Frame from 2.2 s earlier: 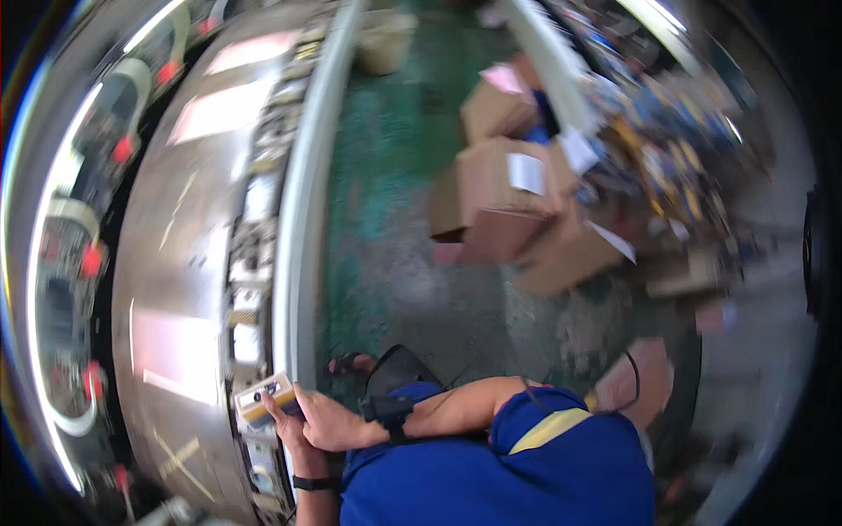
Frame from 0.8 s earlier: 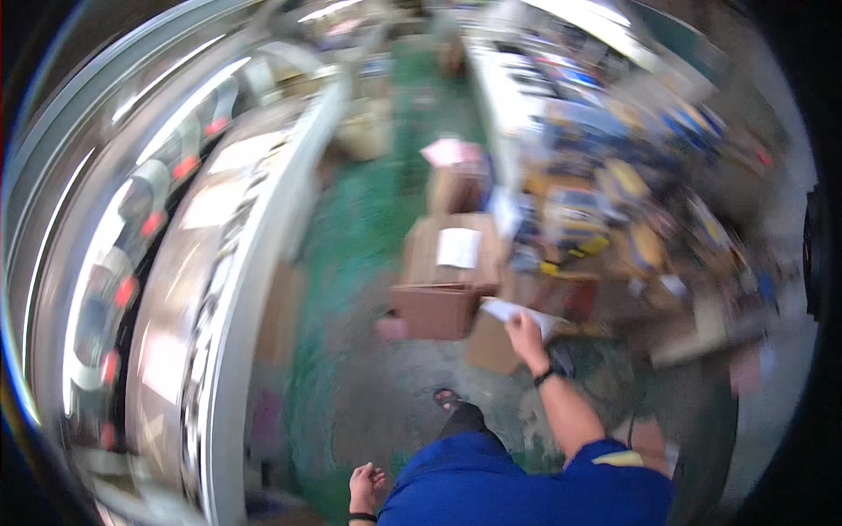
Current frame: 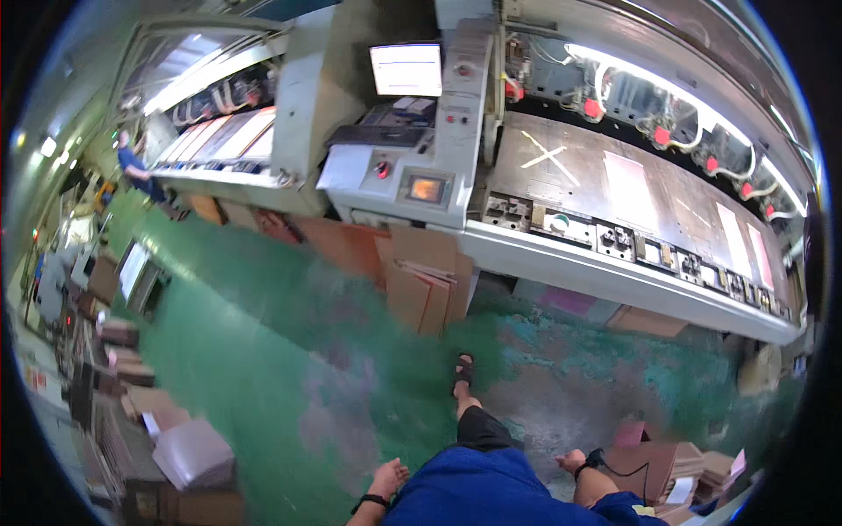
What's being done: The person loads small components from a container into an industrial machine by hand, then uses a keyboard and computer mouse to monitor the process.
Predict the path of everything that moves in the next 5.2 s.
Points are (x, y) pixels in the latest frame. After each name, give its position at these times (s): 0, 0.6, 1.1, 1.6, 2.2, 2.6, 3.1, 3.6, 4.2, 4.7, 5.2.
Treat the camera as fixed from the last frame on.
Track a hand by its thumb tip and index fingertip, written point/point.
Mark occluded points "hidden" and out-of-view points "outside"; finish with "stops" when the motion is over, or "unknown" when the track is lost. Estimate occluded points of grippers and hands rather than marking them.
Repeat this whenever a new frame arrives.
left hand: (397, 459)/(401, 463) (345, 296)/(347, 292) (371, 187)/(368, 185) (375, 194)/(372, 193) (374, 196)/(370, 195) (374, 195)/(370, 194) (371, 196)/(368, 195) (391, 233)/(392, 234) (560, 373)/(559, 371) (622, 424)/(620, 423) (622, 476)/(619, 473)
right hand: (551, 460)/(560, 465) (448, 286)/(451, 288) (396, 313)/(400, 318) (393, 188)/(403, 172) (393, 188)/(396, 176) (392, 189)/(400, 173) (384, 184)/(396, 168) (443, 441)/(444, 447) (499, 478)/(495, 480) outside unknown

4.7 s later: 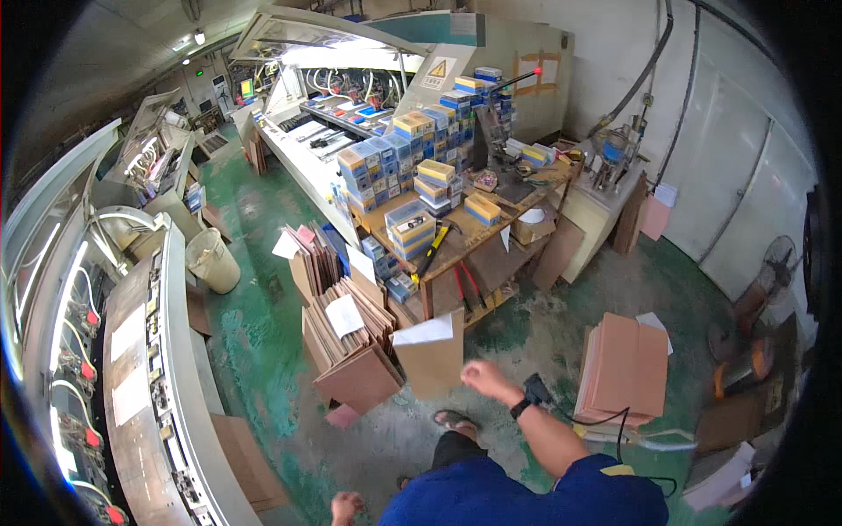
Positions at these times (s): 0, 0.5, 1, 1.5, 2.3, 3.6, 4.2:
yellow and blue drill bit box: (413, 125) (417, 122) (415, 125) (364, 322) (325, 520) outside outside
left hand: (357, 495)/(357, 495) (394, 471)/(394, 469) (394, 469)/(395, 472) (343, 342)/(352, 339) outside/(327, 517) unknown
right hand: (463, 374)/(464, 374) (417, 139)/(433, 125) (413, 133)/(431, 124) (384, 314)/(366, 296) (303, 487)/(296, 494) outside outside

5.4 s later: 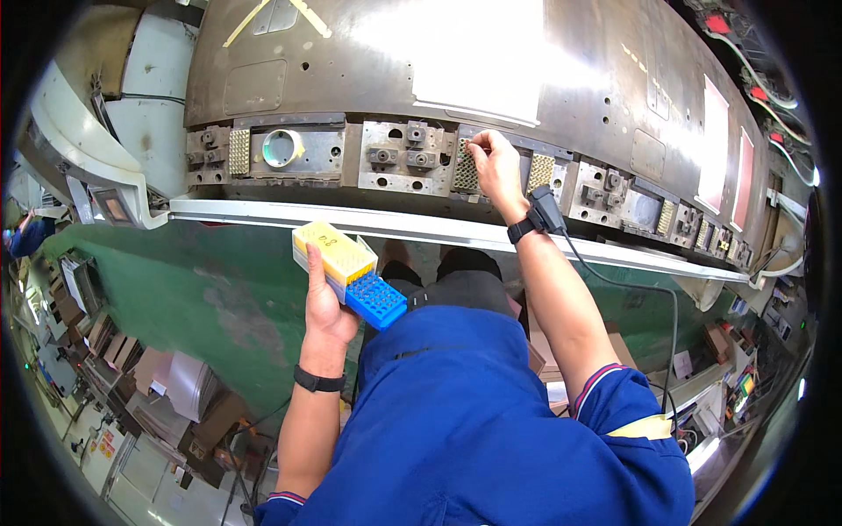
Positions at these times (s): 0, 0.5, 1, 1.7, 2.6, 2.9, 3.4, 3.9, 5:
yellow and blue drill bit box: (345, 270) (353, 260) (341, 242) (309, 224) (591, 307) (608, 278) (660, 256) (680, 266) (688, 275)
left hand: (302, 247)/(339, 235) (325, 241)/(353, 233) (308, 236)/(351, 222) (280, 224)/(322, 193) (567, 282)/(586, 261) (597, 254)/(624, 257) (662, 236)/(667, 231) (684, 248)/(683, 247) (688, 261)/(690, 259)
right hand: (471, 148)/(475, 144) (480, 149)/(482, 148) (487, 139)/(486, 132) (374, 282)/(372, 252) (577, 361)/(596, 346) (625, 335)/(620, 326) (680, 289)/(676, 283) (704, 267)/(702, 266) (698, 223)/(697, 220)

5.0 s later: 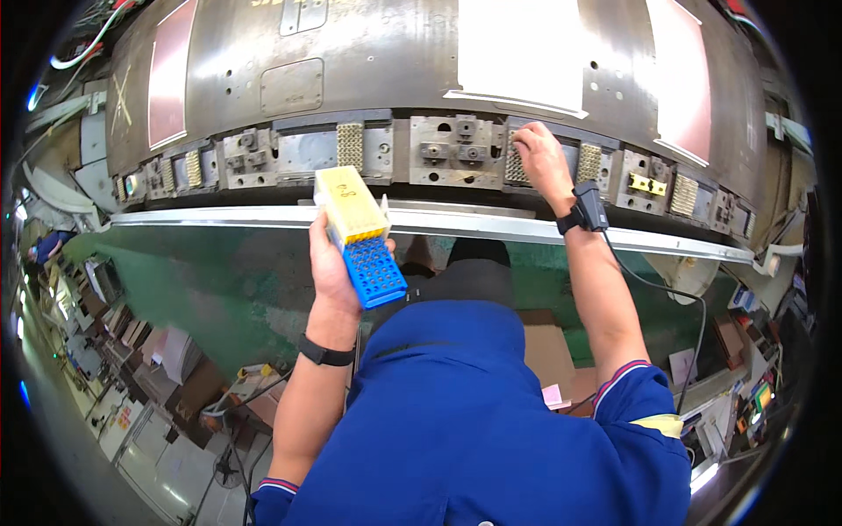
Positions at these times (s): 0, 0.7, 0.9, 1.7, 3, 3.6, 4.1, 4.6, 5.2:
yellow and blue drill bit box: (357, 234) (364, 233) (388, 235) (589, 238) (566, 239) (326, 378) (272, 404) (355, 507) outside
left hand: (320, 210)/(369, 206) (320, 212)/(361, 192) (351, 204)/(395, 191) (573, 202)/(597, 212) (520, 237)/(561, 219) (325, 397)/(325, 365) (273, 406)/(275, 402) (362, 509)/(356, 507) outside/(434, 525)
right hand: (518, 143)/(517, 140) (415, 264)/(409, 259) (430, 270)/(422, 264) (660, 195)/(657, 194) (649, 197)/(647, 175) (360, 379)/(330, 352) (269, 416)/(277, 408) (226, 381)/(228, 381) (237, 336)/(242, 340)

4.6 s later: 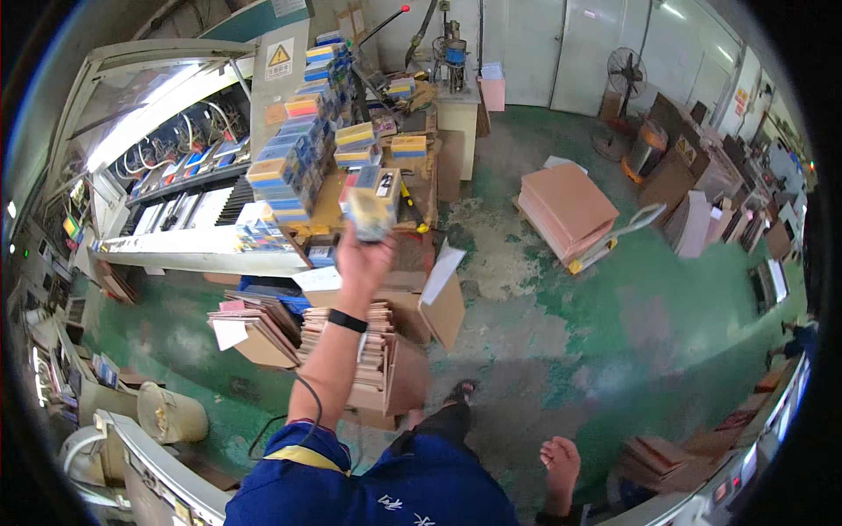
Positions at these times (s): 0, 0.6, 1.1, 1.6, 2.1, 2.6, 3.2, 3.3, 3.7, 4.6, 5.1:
yellow and blue drill bit box: (367, 213) (287, 126) hidden hidden hidden hidden hidden hidden hidden hidden hidden
left hand: (349, 221)/(368, 209) (284, 129)/(291, 130) (389, 151)/(395, 151) (617, 172)/(622, 176) (711, 228)/(714, 233) (757, 239)/(758, 244) unknown
right hand: (558, 445)/(556, 441) (574, 395)/(571, 385) (567, 395)/(569, 398) (598, 437)/(595, 440) (575, 461)/(570, 464) (668, 447)/(662, 450) (664, 475)/(659, 475) (686, 473)/(680, 474) (734, 475)/(734, 484) stops

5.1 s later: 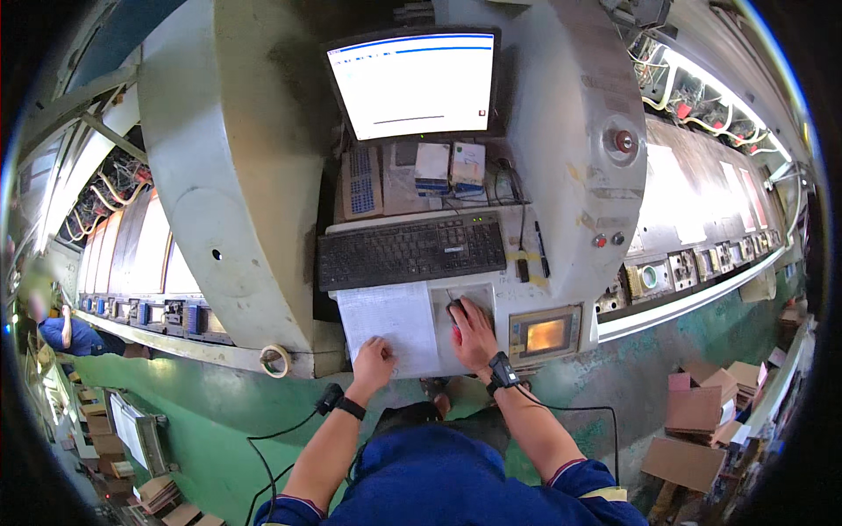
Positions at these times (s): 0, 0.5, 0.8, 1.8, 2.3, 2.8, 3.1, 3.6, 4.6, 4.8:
left hand: (395, 360)/(387, 354) (395, 369)/(397, 343) (394, 370)/(398, 344) (394, 370)/(398, 345) (436, 318)/(430, 290) (467, 290)/(463, 260) (462, 289)/(457, 259) (452, 272)/(442, 238) (459, 287)/(459, 267) (460, 290)/(460, 269)
right hand: (457, 330)/(455, 308) (455, 329)/(453, 309) (456, 328)/(454, 306) (477, 273)/(492, 249) (479, 259)/(493, 238) (486, 289)/(490, 262) (485, 282)/(496, 253) (486, 281)/(500, 254) (481, 280)/(482, 251) (480, 256)/(494, 236)

